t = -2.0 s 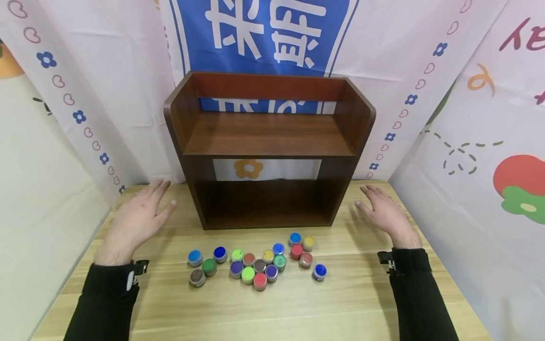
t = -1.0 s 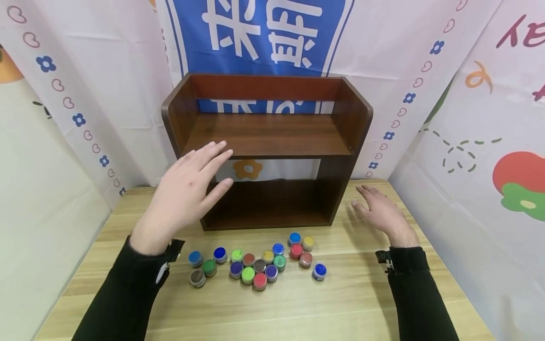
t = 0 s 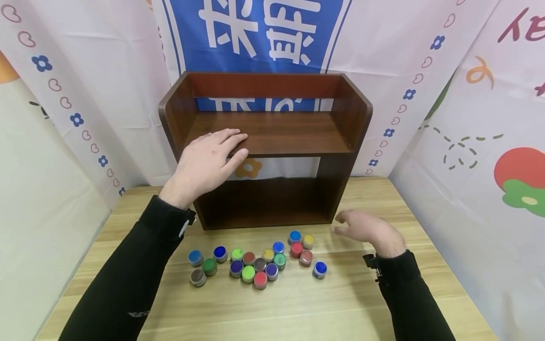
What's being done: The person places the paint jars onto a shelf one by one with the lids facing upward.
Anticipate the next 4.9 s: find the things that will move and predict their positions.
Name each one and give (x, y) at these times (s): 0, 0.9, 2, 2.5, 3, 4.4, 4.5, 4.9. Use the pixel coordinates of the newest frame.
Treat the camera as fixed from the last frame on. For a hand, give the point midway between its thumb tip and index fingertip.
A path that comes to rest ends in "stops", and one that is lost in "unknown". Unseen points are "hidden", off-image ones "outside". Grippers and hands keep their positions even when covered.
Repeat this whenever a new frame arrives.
yellow-lidded paint jar: (308, 242) (309, 240) (310, 215) (308, 211) hidden (314, 211) stops
right hand: (325, 225) (297, 242) (298, 214) (297, 210) (299, 213) (283, 237) stops

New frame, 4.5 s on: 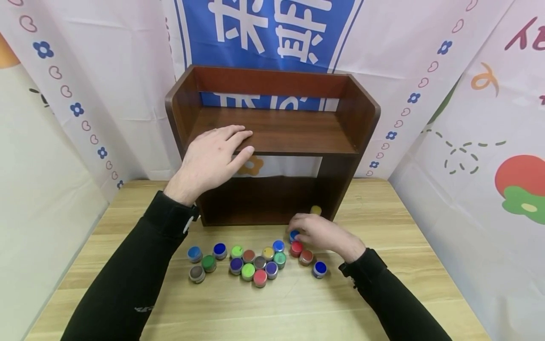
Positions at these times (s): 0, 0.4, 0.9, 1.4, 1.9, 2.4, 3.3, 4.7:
light blue-lidded paint jar: (295, 236) (296, 233) (296, 233) (297, 226) (297, 215) (302, 208) stops
right hand: (284, 237) (283, 236) (282, 236) (284, 228) (285, 216) (291, 207) (292, 211) (287, 235)

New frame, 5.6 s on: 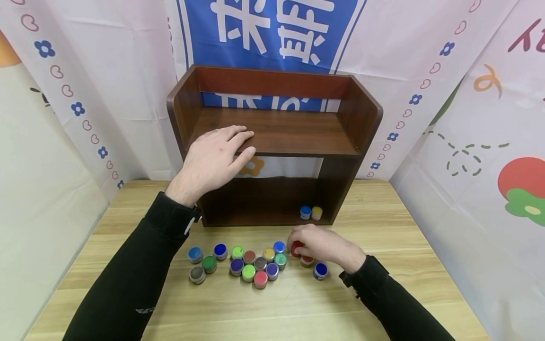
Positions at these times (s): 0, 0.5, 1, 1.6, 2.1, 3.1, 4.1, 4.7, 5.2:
red-lidded paint jar: (297, 248) (297, 242) (297, 244) (297, 243) (296, 240) (296, 234) (293, 210) stops
right hand: (283, 251) (284, 245) (287, 247) (285, 247) (283, 242) (283, 238) (281, 212) stops

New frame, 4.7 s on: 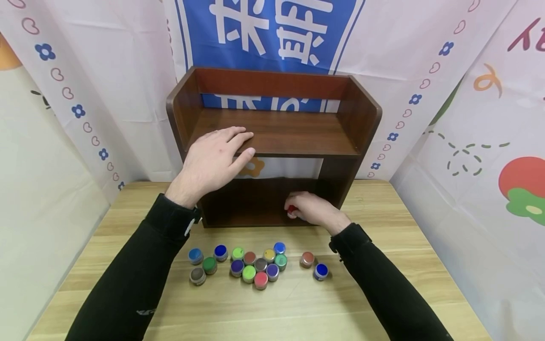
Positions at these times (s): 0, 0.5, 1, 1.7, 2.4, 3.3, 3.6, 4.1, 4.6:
right hand: (281, 213) (283, 214) (285, 217) (296, 238) (297, 258) (296, 256) (292, 256) stops

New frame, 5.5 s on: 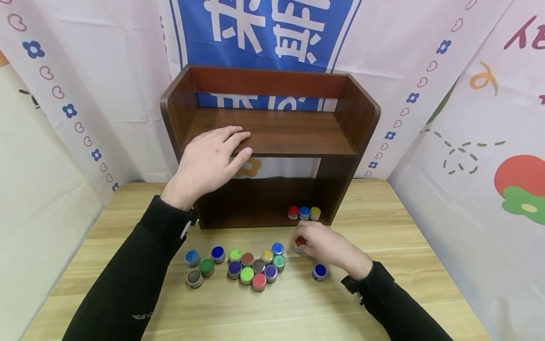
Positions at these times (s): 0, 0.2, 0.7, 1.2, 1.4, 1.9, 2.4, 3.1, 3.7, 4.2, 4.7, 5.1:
reddish-brown-lidded paint jar: (301, 244) (298, 238) (293, 231) (288, 221) (287, 218) (285, 211) stops
right hand: (288, 246) (286, 240) (282, 233) (277, 220) (276, 216) (275, 210) (272, 209) (271, 211) (273, 210) (280, 217) (288, 230) (294, 245)

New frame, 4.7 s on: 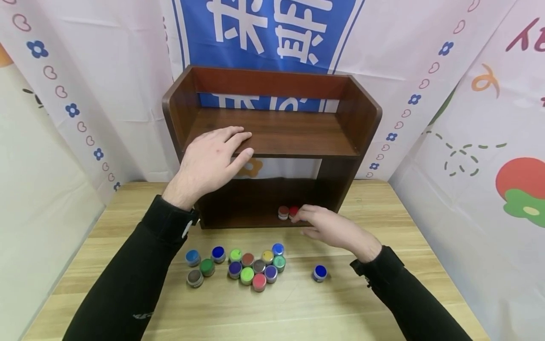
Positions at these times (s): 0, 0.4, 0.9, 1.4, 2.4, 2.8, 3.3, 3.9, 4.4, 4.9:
dark blue-lidded paint jar: (319, 273) (319, 273) (319, 273) (320, 272) (318, 261) (313, 255) (302, 239) (290, 219) (282, 210) (275, 207)
right hand: (289, 230) (295, 245) (307, 270) (308, 276) (306, 264) (301, 257) (291, 241) (278, 221) (272, 209) (264, 207)

